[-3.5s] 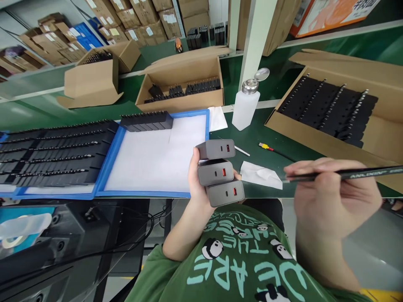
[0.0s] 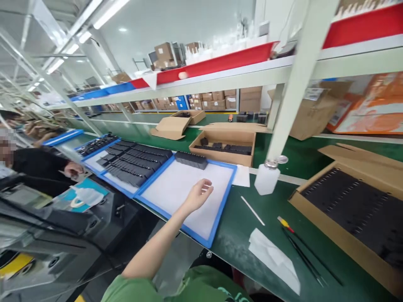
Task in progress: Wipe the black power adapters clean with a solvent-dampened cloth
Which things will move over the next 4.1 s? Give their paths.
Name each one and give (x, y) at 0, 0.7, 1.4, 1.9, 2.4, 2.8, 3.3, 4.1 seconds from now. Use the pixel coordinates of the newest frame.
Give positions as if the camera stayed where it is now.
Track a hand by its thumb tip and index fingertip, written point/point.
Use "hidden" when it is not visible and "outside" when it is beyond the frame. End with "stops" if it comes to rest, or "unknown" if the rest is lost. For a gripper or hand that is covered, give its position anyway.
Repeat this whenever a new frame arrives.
white wiping cloth: (274, 259) (274, 259) (269, 241) outside (311, 267) (313, 270) (314, 268) (240, 220)
set of three black power adapters: (200, 162) (200, 161) (222, 211) (258, 247) (251, 242) (251, 240) (253, 248) (253, 243)
left hand: (214, 184)/(214, 181) (207, 167)/(205, 158) (225, 225)/(225, 198) (262, 277)/(262, 227) (242, 262)/(246, 219) (244, 257)/(249, 219) (266, 288)/(273, 284) (255, 265)/(263, 264)

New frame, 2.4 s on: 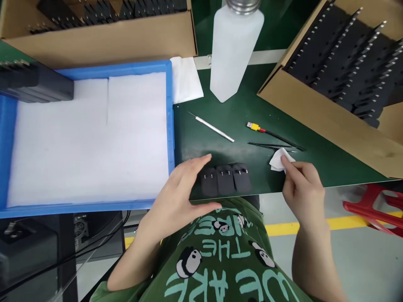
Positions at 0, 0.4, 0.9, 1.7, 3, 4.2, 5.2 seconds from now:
white wiping cloth: (281, 159) (281, 160) (282, 158) (203, 168) (277, 166) (232, 187) (306, 211)
left hand: (220, 204)/(212, 156) (220, 196)/(216, 154) (251, 215)/(256, 203) (235, 200)/(244, 193) (220, 208)/(227, 188) (221, 204)/(224, 154) (240, 188)/(238, 157)
right hand: (291, 174)/(280, 157) (293, 173)/(281, 157) (292, 172)/(283, 154) (225, 158)/(208, 170) (297, 168)/(278, 167) (248, 200)/(236, 198) (320, 219)/(331, 218)

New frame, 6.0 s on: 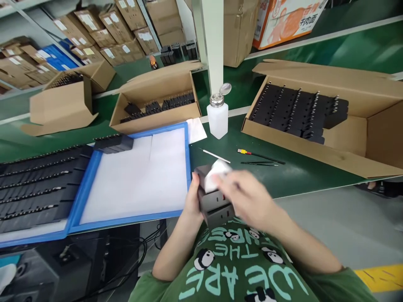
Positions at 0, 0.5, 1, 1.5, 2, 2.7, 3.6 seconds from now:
white wiping cloth: (217, 175) (214, 212) (242, 160) stops
set of three black power adapters: (214, 198) (211, 185) (218, 194) (232, 195) (249, 186) (315, 183) (355, 126)
left hand: (194, 171)/(217, 174) (190, 166)/(218, 178) (230, 219)/(217, 173) (233, 253)/(211, 174) (262, 230)/(233, 156) (331, 205)/(302, 158) (362, 138)/(351, 127)
right hand: (239, 178)/(225, 173) (230, 210)/(219, 209) (222, 222)/(216, 173) (269, 172)/(233, 168) (256, 198)/(245, 166) (321, 204)/(314, 163) (368, 122)/(369, 118)

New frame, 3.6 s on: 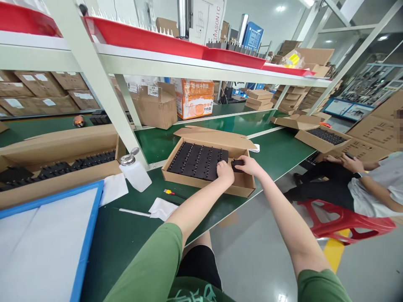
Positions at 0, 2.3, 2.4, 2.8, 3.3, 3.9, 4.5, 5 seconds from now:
white wiping cloth: (162, 209) (162, 209) (162, 209) (162, 209) (162, 209) (162, 210) (133, 216) (122, 229)
set of four black power adapters: hidden outside outside (111, 276) (132, 256) (134, 258) (109, 263) (109, 263)
left hand: (235, 173)/(231, 167) outside outside (121, 286)/(109, 258) (118, 290)/(125, 234) (131, 282)/(128, 243) (110, 240)/(106, 215) (98, 224)/(102, 239)
right hand: (235, 164)/(236, 161) (120, 227)/(121, 184) (134, 224)/(137, 185) outside/(120, 255) (144, 274)/(147, 226) (163, 218)/(165, 209) (134, 203)/(146, 205) (129, 220)/(135, 215)

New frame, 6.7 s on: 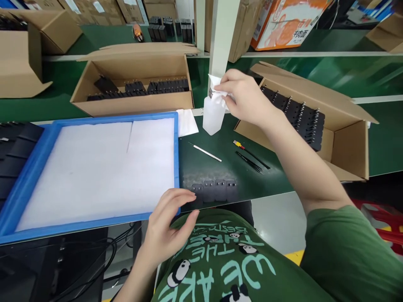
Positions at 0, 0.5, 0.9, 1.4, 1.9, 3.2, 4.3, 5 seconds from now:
white wiping cloth: (218, 91) (215, 139) (213, 177) (226, 176) (230, 180) (262, 199) (237, 203) (236, 200)
set of four black power adapters: (214, 191) (214, 191) (212, 186) (212, 182) (211, 182) (215, 188) (224, 187) (224, 188)
left hand: (192, 210)/(197, 202) (222, 215)/(227, 205) (226, 206)/(235, 199) (223, 205)/(235, 199) (223, 206)/(234, 198) (242, 220)/(243, 203) (227, 191)/(231, 180) (226, 190)/(231, 179)

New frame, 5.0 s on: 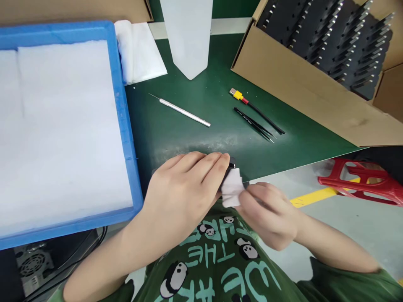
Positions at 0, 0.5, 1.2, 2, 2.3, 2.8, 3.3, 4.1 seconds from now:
white wiping cloth: (232, 188) (219, 116) hidden hidden hidden hidden hidden hidden
set of four black power adapters: (214, 174) (211, 183) (205, 175) (194, 184) stops
left hand: (216, 178)/(225, 158) (220, 192)/(227, 161) (229, 191)/(228, 156) outside outside outside outside outside

